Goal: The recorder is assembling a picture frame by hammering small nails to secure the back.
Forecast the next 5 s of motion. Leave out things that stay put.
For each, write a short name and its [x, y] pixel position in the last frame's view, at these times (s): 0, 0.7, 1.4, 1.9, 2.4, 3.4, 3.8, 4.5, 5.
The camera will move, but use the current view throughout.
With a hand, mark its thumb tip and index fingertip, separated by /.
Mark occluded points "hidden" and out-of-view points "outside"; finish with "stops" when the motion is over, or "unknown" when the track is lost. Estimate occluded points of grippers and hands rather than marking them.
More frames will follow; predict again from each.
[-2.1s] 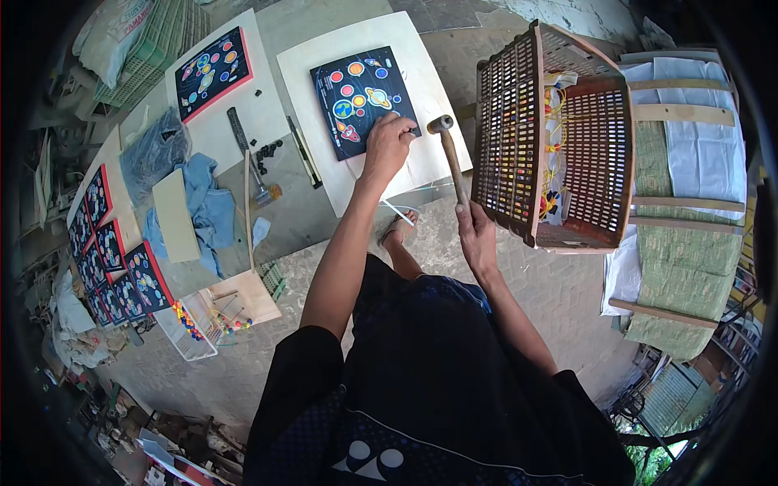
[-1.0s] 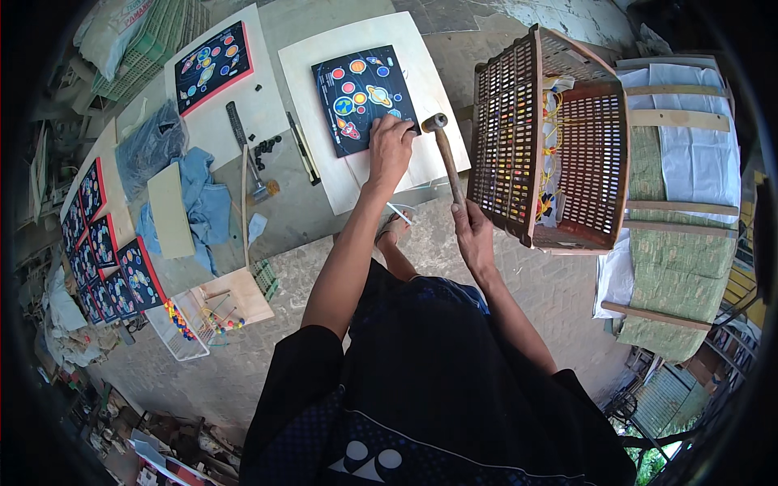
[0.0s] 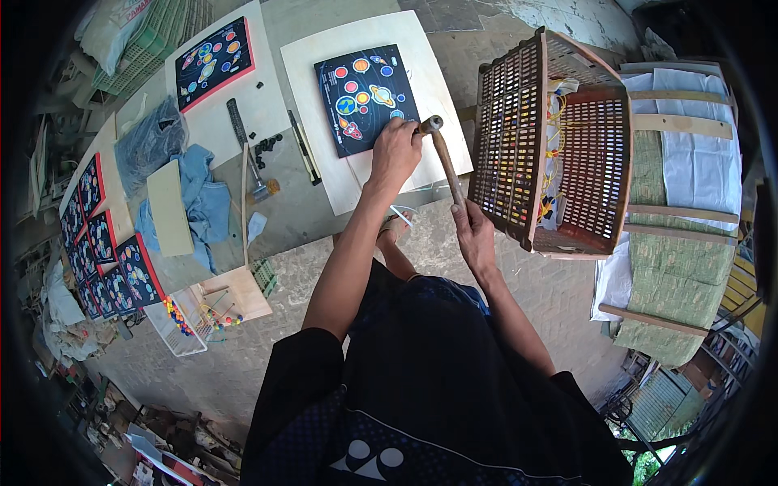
left hand: [417, 136]/[417, 128] [409, 130]/[411, 127] [406, 129]/[407, 133] [412, 130]/[415, 126] [412, 123]/[414, 125] stops
right hand: [456, 205]/[458, 205] [453, 207]/[456, 204] [452, 204]/[451, 211] [450, 205]/[452, 208] [453, 204]/[448, 219] [452, 205]/[454, 203] [452, 204]/[452, 201] [451, 207]/[455, 203] [455, 210]/[458, 209]

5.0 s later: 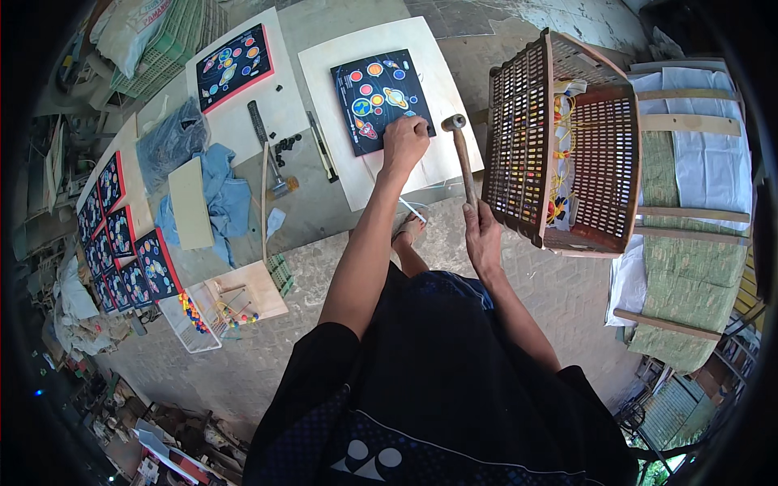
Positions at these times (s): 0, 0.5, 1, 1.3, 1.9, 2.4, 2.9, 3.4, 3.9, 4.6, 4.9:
wooden-handled hammer: [466, 163] [466, 161] [469, 163] [459, 159] [461, 158] [463, 158] [471, 146] [479, 136] [471, 161] stops
left hand: [422, 123]/[426, 124] [431, 132]/[428, 127] [431, 133]/[428, 126] [431, 133]/[428, 126] [429, 133]/[429, 125] [425, 133]/[428, 126] [405, 128]/[406, 112] [431, 139]/[427, 114] [435, 136]/[434, 129] [431, 134]/[427, 109] [429, 135]/[426, 109]
right hand: [467, 206]/[471, 207] [470, 203]/[473, 201] [472, 205]/[475, 206] [470, 200]/[475, 196] [471, 200]/[475, 198] [471, 202]/[476, 197] [486, 190]/[490, 190] [491, 181]/[494, 192] [482, 206]/[485, 213] [478, 202]/[481, 206] [476, 202]/[480, 205]

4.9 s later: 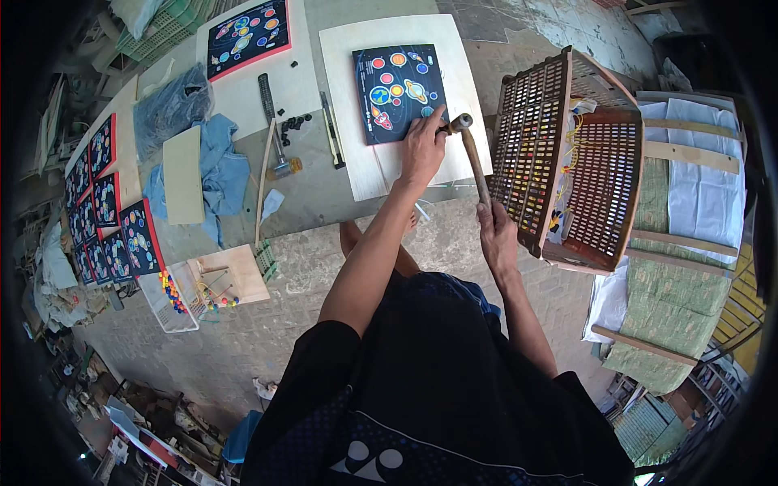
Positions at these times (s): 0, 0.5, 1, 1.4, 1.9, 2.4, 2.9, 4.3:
wooden-handled hammer: [475, 162] [470, 161] [482, 162] [488, 157] [485, 151] [492, 151] [493, 155] [476, 164]
left hand: [441, 132]/[442, 105] [435, 131]/[441, 107] [434, 130]/[443, 109] [431, 130]/[441, 107] [423, 132]/[426, 100] [423, 134]/[424, 100] [422, 133]/[427, 100] [325, 133]/[319, 123]

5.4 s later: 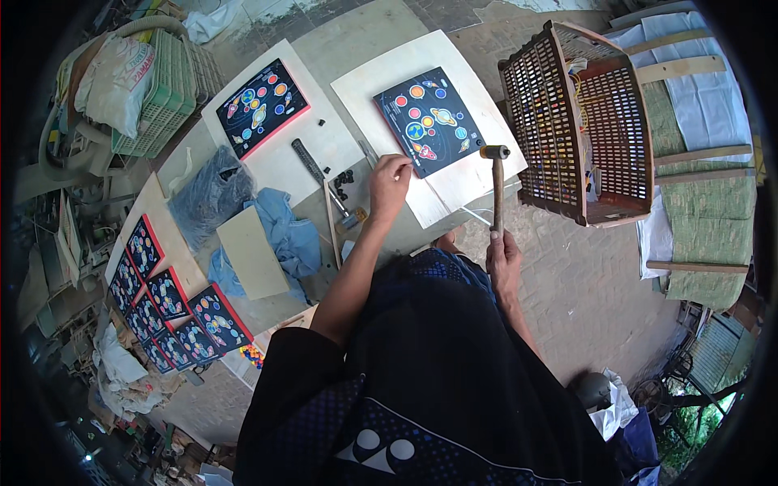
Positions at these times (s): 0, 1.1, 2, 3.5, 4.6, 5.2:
wooden-handled hammer: [498, 192] [458, 197] [458, 196] [471, 186] [406, 52] [409, 54]
small black plastic foot: [410, 166] [421, 171] [419, 170] [414, 172] [399, 192] [434, 182]
left hand: [410, 165]/[409, 161] [426, 174]/[417, 147] [425, 176]/[416, 149] [415, 178]/[414, 154] [393, 195]/[395, 190] [436, 185]/[439, 185]
right hand: [496, 232]/[489, 233] [468, 237]/[473, 229] [467, 234]/[471, 228] [476, 229]/[475, 236] [437, 60]/[434, 54] [447, 185]/[441, 180]

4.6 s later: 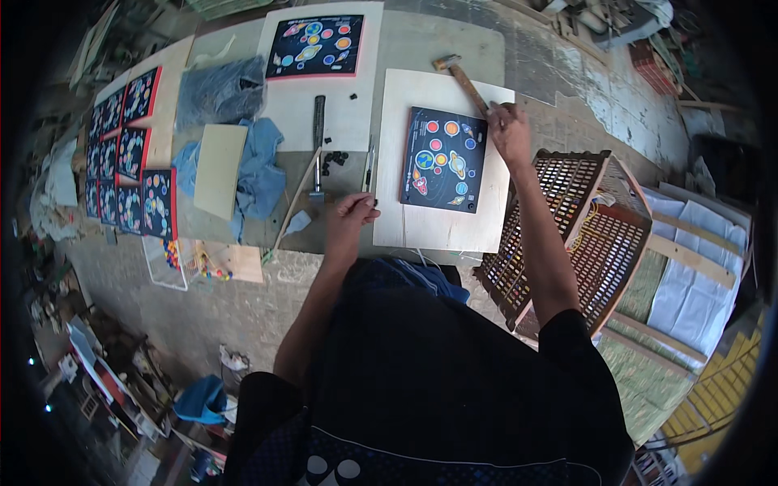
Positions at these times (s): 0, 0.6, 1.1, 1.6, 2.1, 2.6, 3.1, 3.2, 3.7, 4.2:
wooden-handled hammer: [469, 89] [470, 93] [470, 93] [470, 93] [470, 93] [470, 93] [470, 93] [473, 88] [449, 155] [436, 196]
small black plastic foot: [374, 203] [409, 214] [405, 202] stops
left hand: [368, 201]/[373, 197] [410, 216]/[413, 218] [408, 216]/[413, 211] [409, 211]/[412, 210] [409, 209]/[409, 211] [409, 205]/[410, 209] [410, 208]/[410, 202] [411, 210]/[406, 196] [418, 203]/[385, 180] [422, 200]/[387, 175]
right hand: [489, 115]/[491, 107] [419, 222]/[417, 215] [418, 214]/[422, 209] [421, 211]/[425, 217] [420, 213]/[422, 224] [418, 211]/[421, 222] [493, 127]/[502, 125] [491, 117]/[505, 113] [480, 180]/[484, 163] [475, 211]/[474, 189]

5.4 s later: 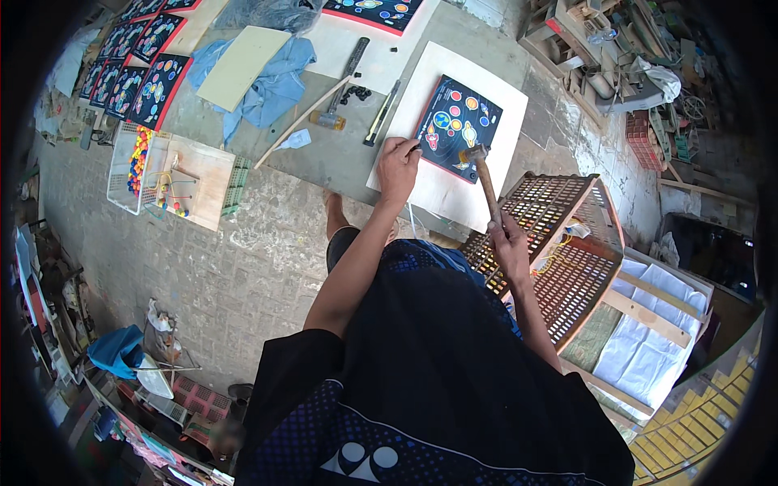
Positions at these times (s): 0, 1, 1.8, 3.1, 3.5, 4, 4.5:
wooden-handled hammer: [487, 188] [448, 173] [451, 172] [442, 178] [444, 165] [438, 176] [467, 169]
left hand: [419, 151]/[417, 142] [420, 152]/[417, 141] [417, 154]/[418, 141] [411, 157]/[406, 132] [407, 156]/[404, 132] [406, 157]/[404, 132] [396, 139]/[396, 134]
right hand: [493, 222]/[490, 219] [456, 211]/[463, 192] [457, 215]/[464, 195] [452, 213]/[460, 196] [456, 206]/[463, 187] [455, 211]/[461, 190] [467, 212]/[474, 197]

